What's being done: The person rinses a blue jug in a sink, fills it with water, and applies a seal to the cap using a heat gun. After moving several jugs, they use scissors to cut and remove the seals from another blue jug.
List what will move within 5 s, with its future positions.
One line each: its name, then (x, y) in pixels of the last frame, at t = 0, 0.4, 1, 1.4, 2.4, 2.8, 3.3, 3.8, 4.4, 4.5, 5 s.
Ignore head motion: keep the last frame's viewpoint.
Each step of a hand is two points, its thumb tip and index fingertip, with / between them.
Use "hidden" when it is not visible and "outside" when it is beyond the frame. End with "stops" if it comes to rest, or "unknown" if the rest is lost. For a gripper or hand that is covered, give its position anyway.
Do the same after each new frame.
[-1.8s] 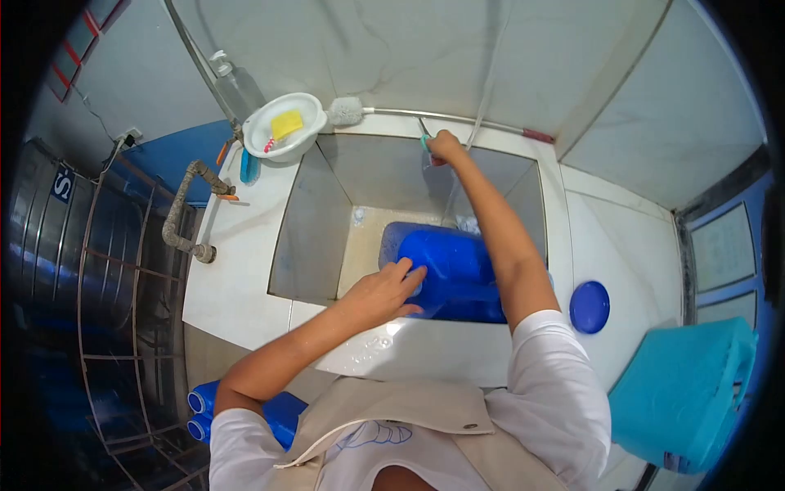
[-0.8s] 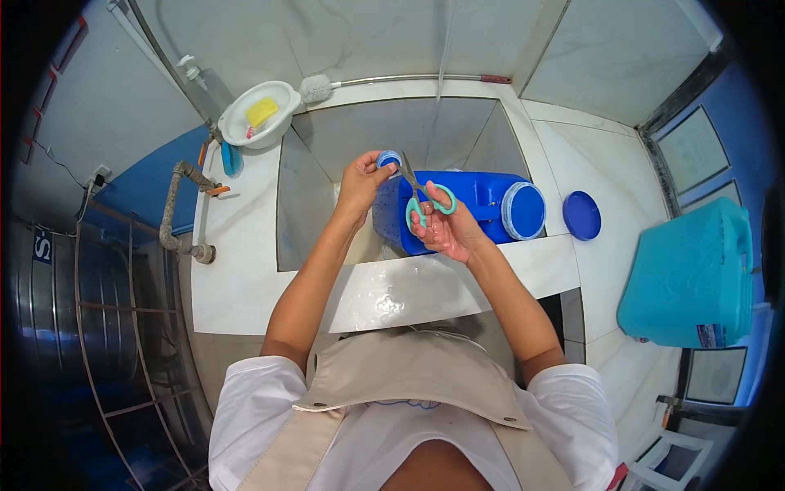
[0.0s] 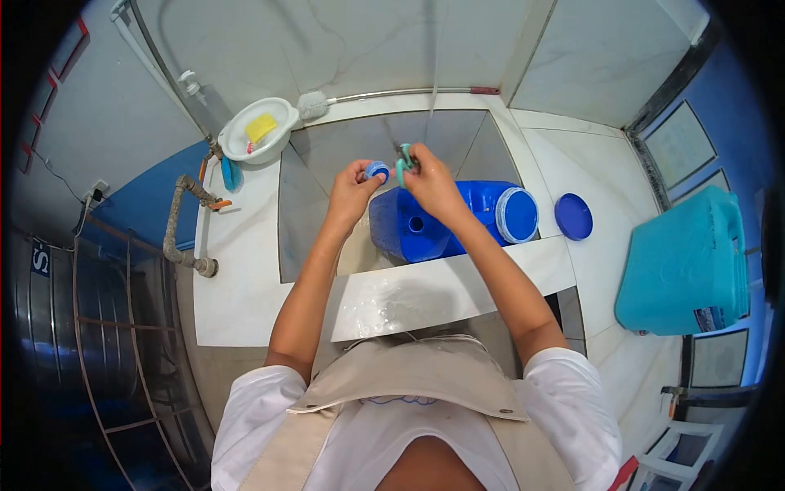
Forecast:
mint-handled scissors: (402, 163) (412, 146) (479, 143) (489, 123) (464, 115) (464, 112) (456, 117) (429, 101) (547, 159) (551, 165) (534, 218)
small blue cap: (377, 173) (393, 158) (449, 143) (461, 139) (450, 127) (448, 127) (436, 134) (496, 154) (540, 172) (545, 177) (547, 179)
small plastic cap seal: (377, 166) (405, 155) (452, 140) (462, 137) (462, 137) (457, 133) (447, 139) hidden hidden hidden hidden
left hand: (382, 173)/(379, 167) (410, 167)/(407, 161) (454, 150)/(448, 140) (467, 145)/(460, 136) (459, 132)/(452, 125) (457, 134)/(448, 127) (442, 132)/(437, 128) (429, 120)/(431, 121) (472, 156)/(467, 147) (449, 193)/(443, 184) (500, 222)/(485, 213)
right hand: (396, 168)/(406, 160) (426, 159)/(433, 146) (472, 146)/(480, 140) (481, 131)/(488, 123) (466, 125)/(471, 116) (466, 123)/(472, 120) (457, 129)/(464, 128) (436, 106)/(438, 109) (545, 167)/(549, 171) (553, 171)/(559, 173) (535, 212)/(525, 230)

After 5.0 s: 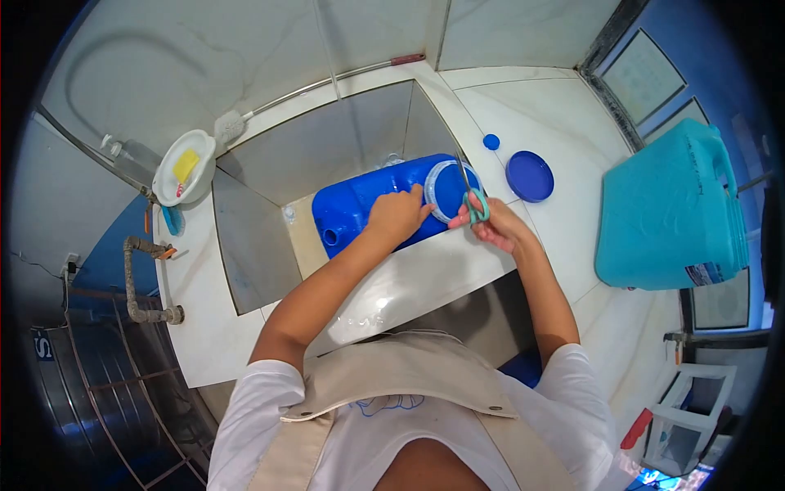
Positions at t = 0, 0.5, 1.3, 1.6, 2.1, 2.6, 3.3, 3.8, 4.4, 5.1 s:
blue plastic jug: (383, 206) (358, 216) (355, 216) (349, 215) (334, 208) (340, 214) (336, 206) (317, 234) (316, 243) (316, 243)
mint-handled scissors: (471, 196) (426, 207) (375, 182) (418, 146) (397, 109) (361, 143) (367, 117) (360, 178) (296, 223) (248, 231)
large blue screw lid: (451, 190) (414, 201) (411, 205) (396, 198) (282, 158) (323, 145) (290, 154) (313, 239) (318, 243) (315, 248)
large plastic lid seal: (430, 193) (378, 210) (362, 218) (348, 213) (284, 173) (325, 170) (293, 170) (278, 245) (296, 251) (317, 259)
left hand: (434, 208)/(415, 201) (386, 225)/(367, 219) (375, 235)/(357, 223) (355, 230)/(337, 219) (286, 199)/(270, 201) (317, 192)/(297, 193) (289, 196)/(273, 201) (284, 241)/(274, 219) (292, 232)/(291, 219) (317, 270)/(290, 266)
right hand: (470, 190)/(464, 212) (437, 195)/(425, 227) (396, 178)/(388, 166) (432, 154)/(432, 144) (395, 129)/(402, 118) (361, 152)/(365, 139) (367, 128)/(375, 120) (346, 186)/(346, 182) (295, 231)/(299, 217) (248, 233)/(254, 232)

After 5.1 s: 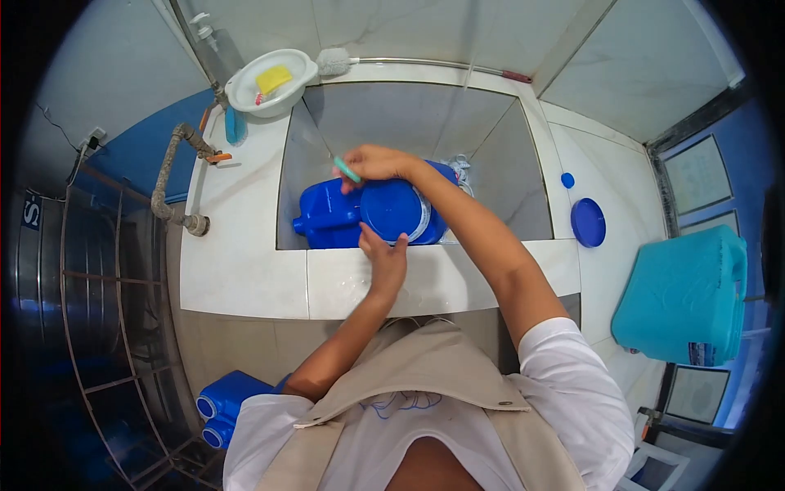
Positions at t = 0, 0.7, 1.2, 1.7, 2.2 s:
mint-handled scissors: (341, 164) (333, 145) (449, 210) (546, 179) (546, 139)
large blue screw lid: (392, 210) (392, 214) (407, 204) (505, 160) (510, 166)
large plastic lid seal: (423, 218) (383, 183) (410, 169) (517, 130) (513, 131)
left hand: (394, 232)/(363, 217) (390, 233)/(368, 240) (394, 195)/(376, 188) (491, 125)/(483, 134) (515, 148)/(508, 139)
right hand: (343, 167)/(343, 168) (334, 155)/(333, 158) (434, 208)/(451, 196) (531, 180)/(532, 181) (546, 142)/(548, 143)

